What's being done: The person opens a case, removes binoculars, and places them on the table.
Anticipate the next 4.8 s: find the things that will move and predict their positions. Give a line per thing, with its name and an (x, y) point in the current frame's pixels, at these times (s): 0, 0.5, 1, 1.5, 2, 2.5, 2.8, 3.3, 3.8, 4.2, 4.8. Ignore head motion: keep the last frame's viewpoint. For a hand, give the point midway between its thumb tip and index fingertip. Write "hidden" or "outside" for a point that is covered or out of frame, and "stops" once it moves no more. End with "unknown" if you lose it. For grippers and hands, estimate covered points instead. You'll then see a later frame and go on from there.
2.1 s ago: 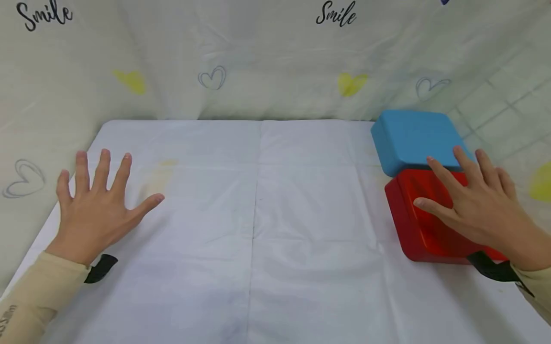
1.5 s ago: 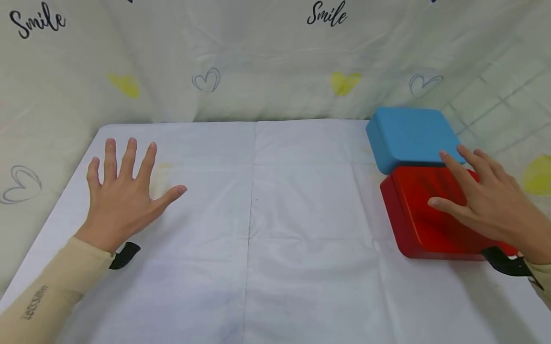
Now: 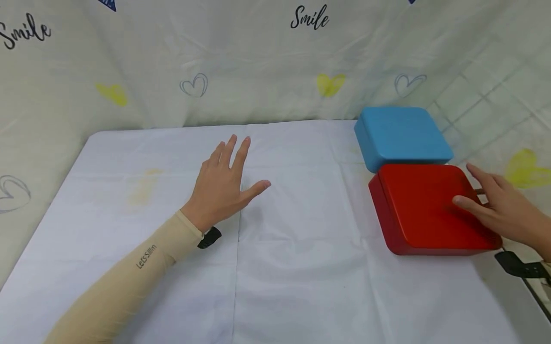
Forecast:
red tin case base: (391, 222) (391, 222) (393, 222) (416, 237) (418, 240) (410, 242) (402, 242) (374, 238) (342, 236) (320, 235) (295, 234)
red tin lid: (437, 206) (437, 206) (438, 206) (428, 207) (423, 205) (414, 205) (406, 204) (378, 200) (345, 197) (322, 196) (294, 194)
left hand: (264, 162) (306, 165) (344, 176) (378, 189) (386, 195) (380, 193) (371, 192) (343, 189) (309, 186) (286, 186) (258, 185)
right hand: (470, 183) (472, 189) (475, 189) (468, 189) (463, 189) (454, 189) (445, 189) (417, 184) (385, 180) (361, 178) (335, 178)

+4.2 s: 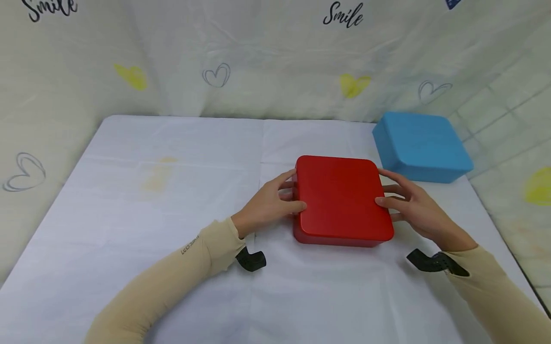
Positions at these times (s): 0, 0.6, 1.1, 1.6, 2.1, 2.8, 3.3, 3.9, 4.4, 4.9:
red tin case base: (339, 237) (314, 234) (299, 231) (286, 227) (270, 223) (256, 214) (246, 208) (230, 206) (219, 202) (218, 202)
red tin lid: (343, 198) (315, 195) (301, 192) (287, 188) (272, 184) (257, 174) (247, 169) (232, 166) (223, 163) (221, 163)
left hand: (310, 186) (283, 183) (268, 180) (254, 176) (240, 171) (226, 161) (215, 156) (201, 153) (192, 150) (190, 151)
right hand: (385, 183) (359, 181) (345, 178) (332, 176) (319, 173) (304, 164) (292, 157) (277, 154) (268, 151) (267, 151)

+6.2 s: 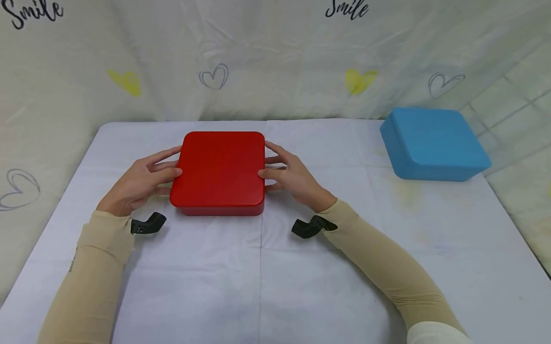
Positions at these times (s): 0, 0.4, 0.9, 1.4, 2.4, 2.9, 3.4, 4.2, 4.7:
red tin case base: (219, 209) (217, 209) (214, 209) (212, 212) (202, 238) (198, 255) stops
red tin lid: (220, 169) (218, 169) (214, 168) (213, 171) (202, 192) (198, 207) stops
left hand: (187, 158) (184, 158) (181, 157) (179, 159) (165, 181) (159, 194) stops
right hand: (267, 155) (265, 156) (263, 156) (261, 159) (253, 180) (251, 193) (252, 196) (256, 197) (257, 202)

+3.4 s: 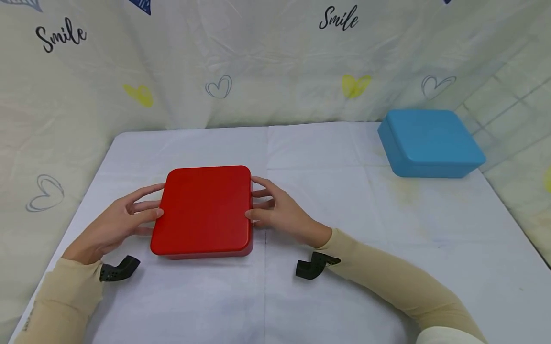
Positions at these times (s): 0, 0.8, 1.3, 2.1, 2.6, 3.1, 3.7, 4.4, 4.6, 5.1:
red tin case base: (204, 253) (207, 242) stops
red tin lid: (204, 209) (206, 208) (206, 208) (206, 209) (206, 209) (205, 208) (205, 208) (204, 207) (204, 205) (203, 196)
left hand: (168, 197) (170, 191) (171, 194) (171, 195) (171, 195) (170, 195) (170, 194) (169, 192) (168, 191) (165, 181)

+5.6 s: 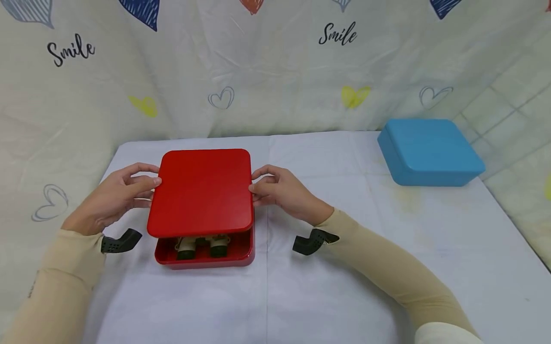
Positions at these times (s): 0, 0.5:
red tin lid: (203, 192) (206, 179)
left hand: (165, 178) (169, 166)
right hand: (258, 184) (258, 170)

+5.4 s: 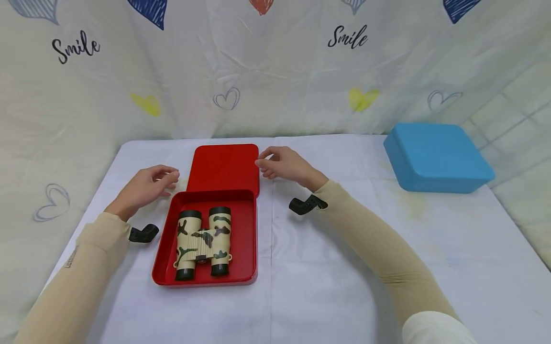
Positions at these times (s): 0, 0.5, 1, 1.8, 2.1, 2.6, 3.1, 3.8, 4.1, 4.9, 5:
left hand: (186, 173) (180, 190) (181, 206) (177, 211) stops
right hand: (264, 163) (249, 174) (231, 196) (218, 217) (215, 222) (212, 230) (208, 240) (205, 242) (209, 245) stops

